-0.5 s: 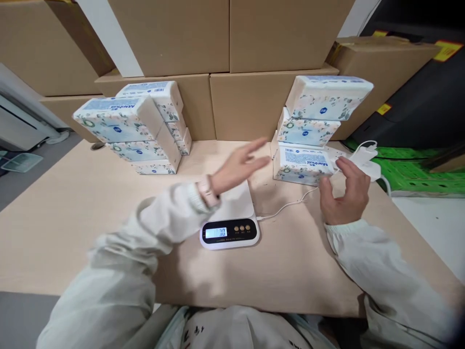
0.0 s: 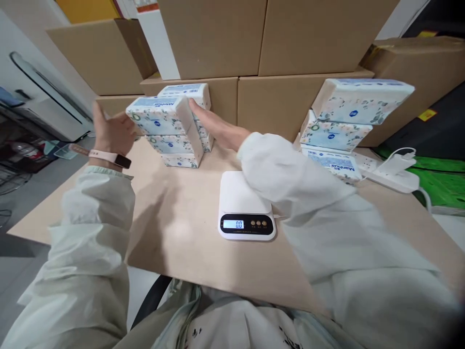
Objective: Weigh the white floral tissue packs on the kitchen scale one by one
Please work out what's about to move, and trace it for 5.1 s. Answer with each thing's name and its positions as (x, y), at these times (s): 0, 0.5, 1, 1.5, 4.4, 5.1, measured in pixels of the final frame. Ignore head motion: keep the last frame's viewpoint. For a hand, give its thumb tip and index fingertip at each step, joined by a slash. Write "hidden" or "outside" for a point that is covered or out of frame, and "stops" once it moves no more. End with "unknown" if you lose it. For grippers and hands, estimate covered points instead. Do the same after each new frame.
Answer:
white floral tissue pack: (160, 115) (235, 161) (342, 151) stops
white floral tissue pack: (171, 142) (171, 142) (171, 142) (171, 142) (212, 143) (248, 180)
left hand: (88, 88)/(139, 109) (193, 176)/(218, 150) (196, 187)/(204, 170) (191, 185)/(204, 173) (176, 148)/(196, 137) (203, 186)/(207, 169)
right hand: (181, 94)/(183, 105) (274, 167)/(258, 145) (302, 206)/(298, 181) (300, 209)/(293, 183) (235, 139)/(221, 137) (303, 200)/(303, 176)

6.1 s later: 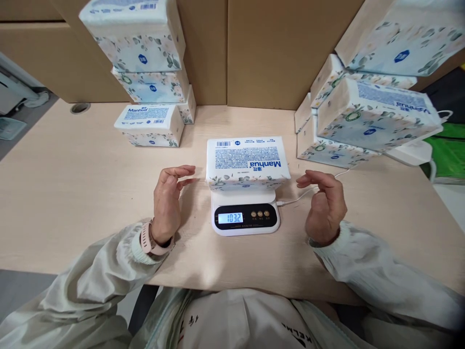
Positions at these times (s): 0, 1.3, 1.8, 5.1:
white floral tissue pack: (247, 163) (268, 151) (463, 74) (418, 70)
left hand: (173, 173)/(186, 175) (222, 190)/(236, 141) (402, 93)/(415, 29) (167, 188)/(190, 154)
right hand: (313, 194)/(306, 171) (285, 189)/(309, 139) outside unknown

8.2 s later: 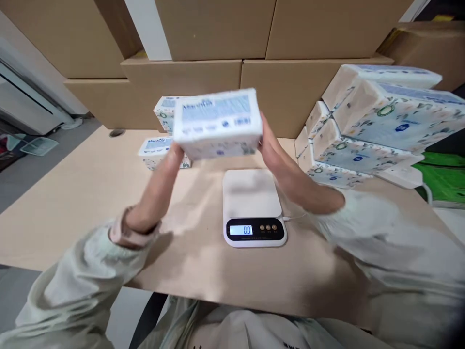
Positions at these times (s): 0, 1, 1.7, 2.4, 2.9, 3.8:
white floral tissue pack: (217, 123) (255, 181) stops
left hand: (175, 142)/(200, 126) (196, 186)/(206, 180) (198, 187)/(209, 184) (197, 186)/(210, 185) (197, 186)/(210, 185) (212, 180)/(219, 167)
right hand: (256, 137)/(246, 102) (333, 205)/(312, 190) (331, 206)/(309, 205) (332, 207)/(303, 209) (330, 206)/(303, 208) (306, 187)/(289, 175)

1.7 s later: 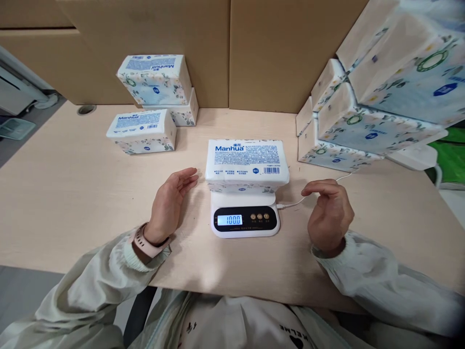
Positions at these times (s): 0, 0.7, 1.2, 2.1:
left hand: (177, 175)/(193, 171) (177, 174)/(193, 172) (177, 174)/(194, 172) (190, 166)/(201, 149)
right hand: (333, 195)/(306, 193) (333, 196)/(299, 197) (331, 195)/(298, 196) (305, 174)/(285, 158)

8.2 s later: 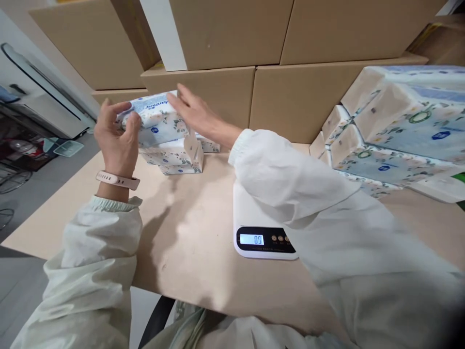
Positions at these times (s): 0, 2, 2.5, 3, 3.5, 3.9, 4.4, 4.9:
white floral tissue pack: (181, 167) (199, 151) (201, 149) (206, 144) stops
white floral tissue pack: (170, 152) (184, 129) (186, 127) stops
white floral tissue pack: (154, 119) (172, 99) (175, 98) stops
white floral tissue pack: (209, 145) (228, 179) (226, 184) (192, 191) (233, 175) (266, 190) stops
right hand: (165, 101)/(172, 90) (243, 188)/(218, 166) (241, 193)/(218, 171) (200, 203)/(190, 166) (267, 176)/(256, 145) (302, 196)/(296, 166) (328, 221)/(338, 192) (327, 220)/(330, 191)

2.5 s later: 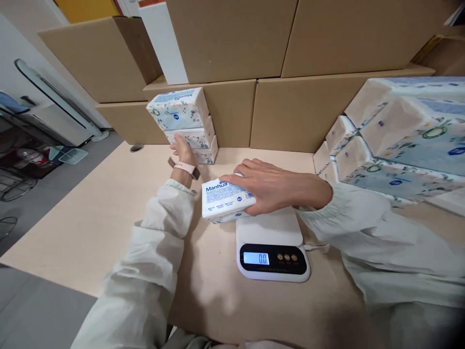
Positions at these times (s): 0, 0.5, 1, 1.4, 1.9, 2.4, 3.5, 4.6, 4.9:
white floral tissue pack: (229, 198) (194, 205) (236, 192) (271, 206) (271, 203) (271, 203) (271, 203) (198, 167) (193, 167)
right hand: (245, 208)/(220, 185) (202, 218)/(191, 179) (273, 197)/(260, 162) (310, 214)/(301, 182) (339, 240)/(349, 210) (337, 240)/(339, 208) (329, 241)/(328, 215) (206, 170)/(207, 154) (204, 175)/(205, 157)

